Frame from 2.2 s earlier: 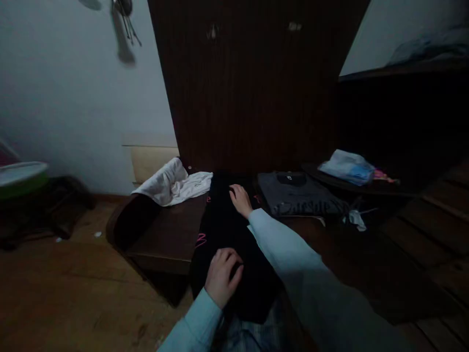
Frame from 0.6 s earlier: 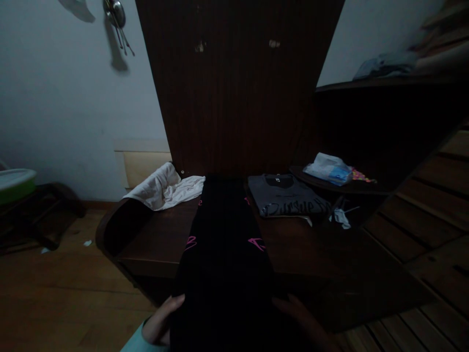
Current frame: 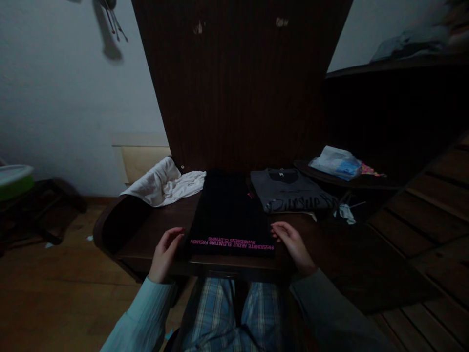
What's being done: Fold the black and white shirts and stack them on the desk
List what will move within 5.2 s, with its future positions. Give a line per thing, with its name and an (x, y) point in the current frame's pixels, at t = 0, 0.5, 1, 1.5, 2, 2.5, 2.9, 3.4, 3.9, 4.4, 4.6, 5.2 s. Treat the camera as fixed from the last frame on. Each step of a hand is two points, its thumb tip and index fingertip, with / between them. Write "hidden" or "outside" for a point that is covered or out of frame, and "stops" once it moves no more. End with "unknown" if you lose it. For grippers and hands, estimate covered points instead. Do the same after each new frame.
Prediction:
black shirt with pink lettering: (229, 217) (226, 219) (226, 219) (227, 223) (229, 223) (227, 221) (226, 221) (226, 222) (227, 221) (227, 228) (227, 232) (229, 236)
left hand: (183, 235)/(182, 232) (188, 239)/(185, 230) (186, 245)/(189, 242) (191, 250)/(192, 238) (204, 211)/(203, 198) (196, 211)/(198, 203) (196, 212)/(197, 205) (192, 233)/(190, 222) (195, 239)/(196, 235) (190, 264)/(194, 259) (189, 273)/(192, 267) (196, 239)/(199, 227)
right hand: (272, 229)/(271, 229) (264, 240)/(269, 233) (266, 240)/(268, 233) (269, 242)/(266, 230) (257, 208)/(254, 202) (259, 216)/(254, 207) (259, 218)/(254, 212) (268, 234)/(266, 227) (265, 238)/(264, 234) (268, 257)/(264, 258) (270, 263)/(266, 266) (265, 242)/(256, 223)

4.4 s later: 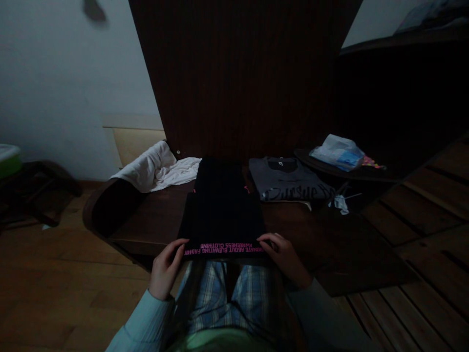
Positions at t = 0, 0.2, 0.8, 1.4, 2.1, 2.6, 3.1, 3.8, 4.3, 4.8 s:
black shirt with pink lettering: (222, 213) (222, 217) (223, 221) (220, 222) (225, 222) (228, 229) (229, 229) (225, 234) (224, 237) (224, 239)
left hand: (184, 247)/(188, 242) (182, 255)/(186, 249) (190, 223)/(194, 211) (207, 176)/(203, 172) (210, 187)/(218, 187) (190, 237)/(203, 230) (192, 235)/(213, 215) (184, 231)/(196, 219) (188, 254)/(193, 251) (188, 254)/(185, 262)
right hand: (261, 242)/(258, 242) (263, 248)/(259, 250) (259, 228)/(251, 209) (228, 199)/(225, 200) (261, 178)/(248, 181) (254, 180)/(244, 188) (258, 197)/(258, 187) (265, 228)/(261, 222) (264, 226)/(253, 229) (260, 236)/(260, 232)

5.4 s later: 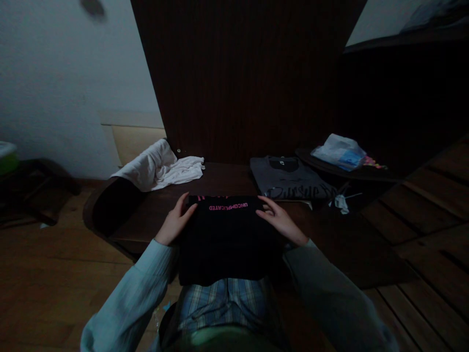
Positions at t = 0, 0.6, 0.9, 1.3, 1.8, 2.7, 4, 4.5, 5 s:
black shirt with pink lettering: (229, 239) (226, 223) stops
left hand: (196, 205)/(189, 194) (197, 193)/(200, 187) (196, 194)/(199, 189) (196, 191)/(198, 188) (197, 191)/(195, 188) (197, 191)/(196, 188) (196, 193)/(199, 188) (195, 194)/(199, 189) (193, 193)/(194, 187)
right hand: (257, 211)/(257, 197) (247, 198)/(245, 187) (248, 197)/(246, 188) (248, 197)/(246, 188) (247, 197)/(245, 187) (248, 196)/(246, 186) (256, 219)/(258, 204) (262, 229)/(256, 216) (191, 262)/(184, 243)

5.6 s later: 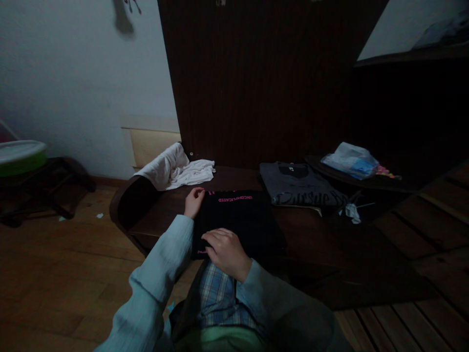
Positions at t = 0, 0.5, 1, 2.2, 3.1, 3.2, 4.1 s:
black shirt with pink lettering: (237, 224) (237, 226) (238, 226) (235, 224) (235, 222) (235, 222) (232, 216)
right hand: (206, 246)/(199, 243) (201, 256)/(195, 246) (204, 254)/(195, 244) (264, 191)/(256, 191) (265, 192)/(259, 192) (265, 191)/(259, 192) (270, 193)/(260, 191)

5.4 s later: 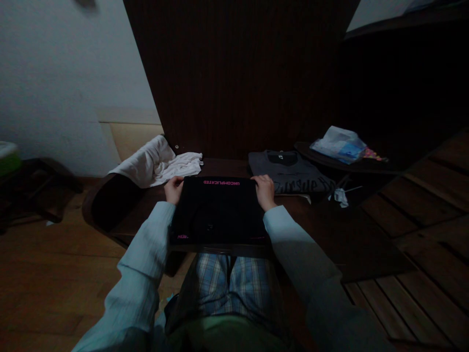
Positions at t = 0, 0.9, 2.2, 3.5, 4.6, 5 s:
black shirt with pink lettering: (220, 209) (221, 211) (219, 208) (224, 242) (219, 234) (221, 246)
left hand: (185, 181)/(184, 181) (183, 188)/(190, 184) (182, 220)/(193, 213) (249, 300)/(248, 285) unknown
right hand: (259, 183)/(248, 181) (257, 187)/(247, 186) (254, 219)/(246, 210) (248, 234)/(246, 222) (264, 237)/(258, 236) (259, 235)/(252, 220)

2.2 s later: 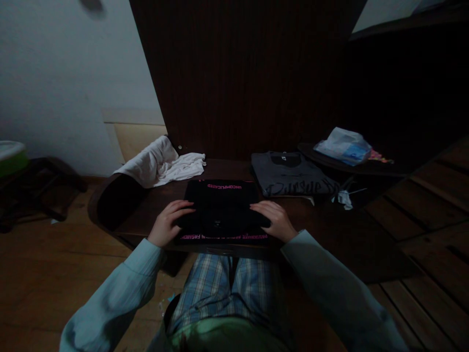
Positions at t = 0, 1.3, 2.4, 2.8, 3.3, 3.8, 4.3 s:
black shirt with pink lettering: (223, 209) (228, 244) (222, 235) (225, 247) (291, 165) (284, 169) (282, 170)
left hand: (185, 220)/(197, 213) (253, 302)/(252, 286) unknown
right hand: (257, 220)/(250, 211) (252, 235)/(250, 224) (268, 239)/(261, 238) (263, 237)/(256, 221) (326, 150)/(325, 143) (296, 164)/(298, 157) (295, 168)/(295, 166)

